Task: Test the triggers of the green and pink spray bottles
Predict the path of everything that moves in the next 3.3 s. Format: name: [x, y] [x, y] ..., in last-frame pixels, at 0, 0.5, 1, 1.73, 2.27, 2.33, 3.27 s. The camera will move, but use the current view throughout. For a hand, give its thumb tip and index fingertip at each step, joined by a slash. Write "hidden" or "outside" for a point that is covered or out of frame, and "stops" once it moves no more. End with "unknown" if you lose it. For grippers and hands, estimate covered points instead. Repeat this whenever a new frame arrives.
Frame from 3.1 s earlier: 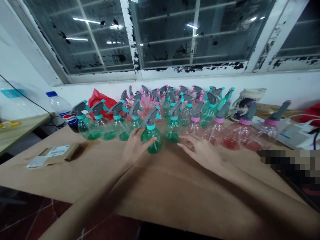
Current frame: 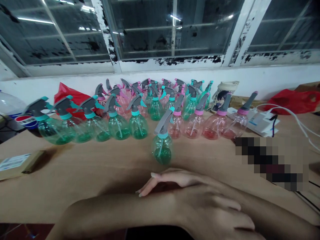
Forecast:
green spray bottle with grey trigger head: [162, 145] [162, 145] [158, 153] [166, 153] [166, 152] [166, 152] hidden
left hand: [234, 218]/[249, 224] [169, 181]/[171, 183] [166, 150]/[159, 125] [172, 146]/[177, 141] [174, 144]/[180, 140] [174, 144]/[180, 140] unknown

